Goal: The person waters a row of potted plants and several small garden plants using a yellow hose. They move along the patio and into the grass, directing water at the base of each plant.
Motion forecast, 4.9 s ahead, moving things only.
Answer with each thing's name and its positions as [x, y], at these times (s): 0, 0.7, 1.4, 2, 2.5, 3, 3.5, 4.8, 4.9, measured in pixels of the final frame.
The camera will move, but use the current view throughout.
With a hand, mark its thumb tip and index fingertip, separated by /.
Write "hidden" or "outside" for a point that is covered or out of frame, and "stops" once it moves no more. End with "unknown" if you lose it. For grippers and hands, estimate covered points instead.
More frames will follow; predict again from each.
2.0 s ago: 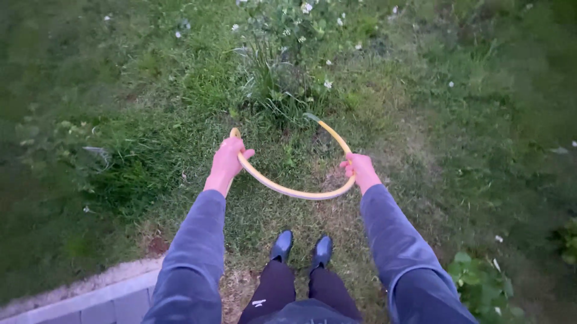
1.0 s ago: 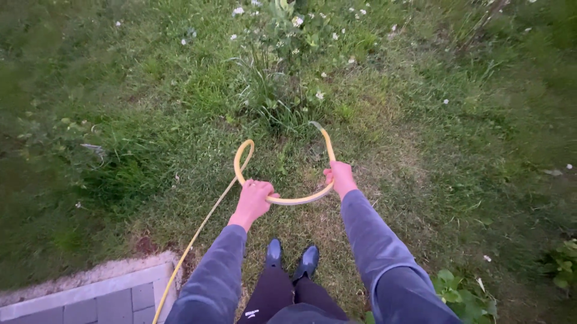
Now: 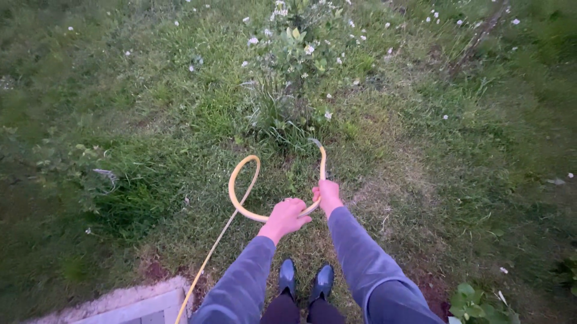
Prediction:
yellow garden hose: [251, 215] [244, 223] [243, 230] [240, 241] [241, 241] [242, 241] [252, 219] [414, 164] [428, 154]
left hand: [310, 220]/[302, 214] [309, 218]/[303, 221] [311, 223]/[302, 225] [312, 216]/[309, 211] [315, 213]/[311, 214] [319, 215]/[313, 217] [308, 228]/[308, 224] [356, 123]/[345, 135] [368, 113]/[357, 126]
right hand: [321, 182]/[320, 182] [320, 181]/[320, 181] [320, 177]/[318, 178] [314, 182]/[314, 180] [314, 187]/[313, 187] [315, 190]/[313, 192] [337, 180]/[335, 180] [496, 149]/[494, 153] [501, 147]/[498, 151]

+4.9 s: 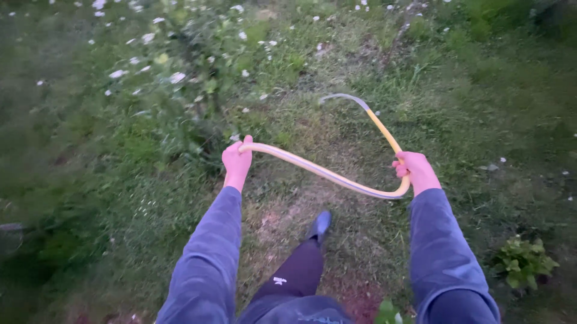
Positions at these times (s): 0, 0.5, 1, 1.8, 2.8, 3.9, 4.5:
yellow garden hose: [323, 172] [374, 108] [412, 56] [431, 84] [421, 84] [424, 105] [419, 107]
left hand: [251, 138]/[244, 153] [325, 53]/[319, 72] outside/[406, 16] [457, 58]/[449, 58] [495, 58]/[483, 60] [498, 54]/[487, 56] [495, 54]/[483, 59]
right hand: [398, 154]/[398, 157] [428, 122]/[426, 126] [455, 108]/[452, 112] [469, 84]/[470, 90] [459, 58]/[456, 62] [458, 72]/[454, 76] [453, 72]/[448, 76]

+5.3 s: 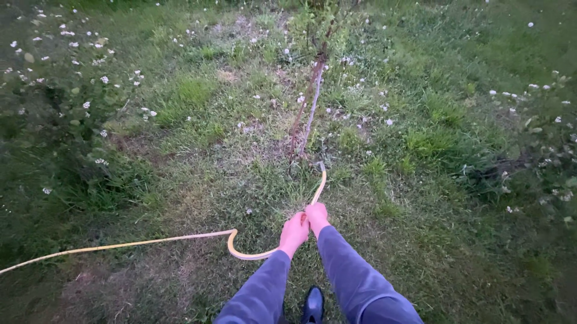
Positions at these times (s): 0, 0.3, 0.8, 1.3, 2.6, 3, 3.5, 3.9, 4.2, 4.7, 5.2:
yellow garden hose: [231, 245] [230, 248] [231, 250] [230, 253] [228, 259] [227, 262] [229, 265] [231, 262] [233, 261] stops
left hand: [307, 221]/[307, 218] [307, 222]/[306, 218] [307, 223]/[307, 220] [304, 223]/[304, 219] [301, 232]/[300, 230] [301, 235]/[299, 232] [300, 234]/[297, 230] [301, 232]/[299, 229] [303, 232]/[302, 229] [307, 233]/[305, 231] [312, 233]/[309, 231]
right hand: [309, 209]/[312, 210] [309, 209]/[310, 209] [307, 209]/[310, 210] [305, 210]/[307, 211] [303, 221]/[305, 222] [301, 223]/[303, 225] [297, 222]/[299, 223] [299, 222]/[301, 222] [302, 222]/[304, 222] [305, 222]/[307, 222] [310, 223]/[311, 223]

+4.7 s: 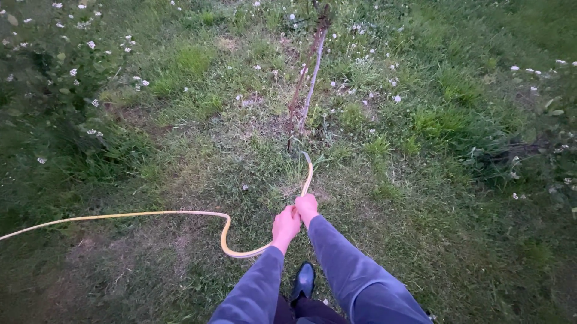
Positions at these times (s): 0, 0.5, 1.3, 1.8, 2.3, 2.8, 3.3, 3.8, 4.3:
left hand: [297, 213]/[296, 210] [302, 213]/[301, 210] [305, 213]/[304, 210] [300, 213]/[299, 209] [303, 215]/[301, 212] [302, 214]/[300, 212] [301, 217]/[300, 215] [304, 216]/[303, 213] [287, 221]/[287, 218]

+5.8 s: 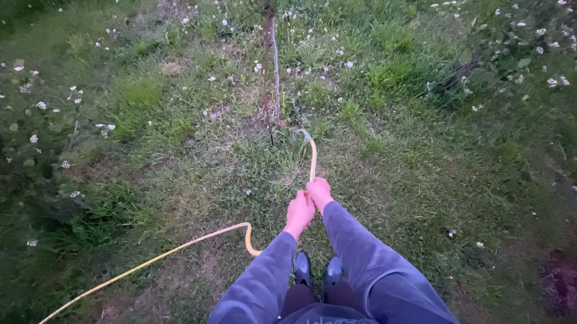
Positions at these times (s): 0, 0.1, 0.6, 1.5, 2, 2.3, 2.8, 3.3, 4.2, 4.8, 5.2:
left hand: [310, 197]/[310, 199] [310, 199]/[309, 199] [298, 202]/[296, 206] [290, 197]/[287, 198] [292, 198]/[289, 199] [294, 199]/[290, 201] [294, 198]/[292, 200] [294, 196]/[293, 200] [307, 194]/[307, 200] [319, 188]/[319, 186] [318, 185]/[320, 182]
right hand: [309, 187]/[309, 185] [308, 188]/[309, 186] [298, 193]/[299, 193] [285, 185]/[284, 183] [283, 186]/[284, 182] [284, 188]/[284, 185] [286, 188]/[286, 186] [288, 188]/[288, 187] [307, 186]/[309, 186] [318, 175]/[320, 176] [318, 172]/[321, 173]

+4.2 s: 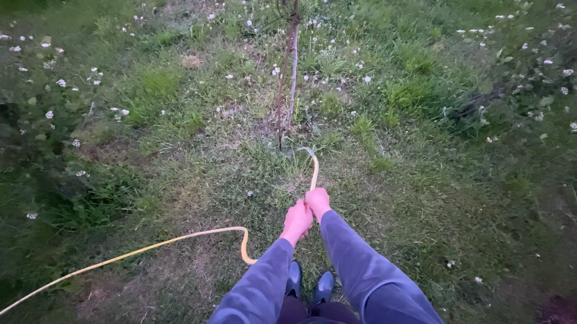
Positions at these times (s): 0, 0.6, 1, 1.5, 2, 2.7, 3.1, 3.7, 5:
yellow garden hose: [244, 243] [247, 234] [245, 232] [246, 237] [240, 211] [225, 211] [235, 230] [252, 217] [401, 215]
left hand: [309, 206]/[308, 212] [322, 201]/[322, 199] [321, 198]/[323, 195] [324, 213]/[320, 202] [277, 215]/[277, 215] [216, 200]/[207, 207] [218, 224]/[205, 233] [259, 222]/[269, 232] [421, 165]/[416, 174]
right hand: [310, 196]/[312, 196] [322, 187]/[324, 188] [323, 184]/[326, 185] [324, 186]/[325, 189] [353, 179]/[352, 180] [357, 169]/[359, 174] [376, 149]/[378, 153] [358, 156]/[362, 157] [472, 183]/[470, 185]

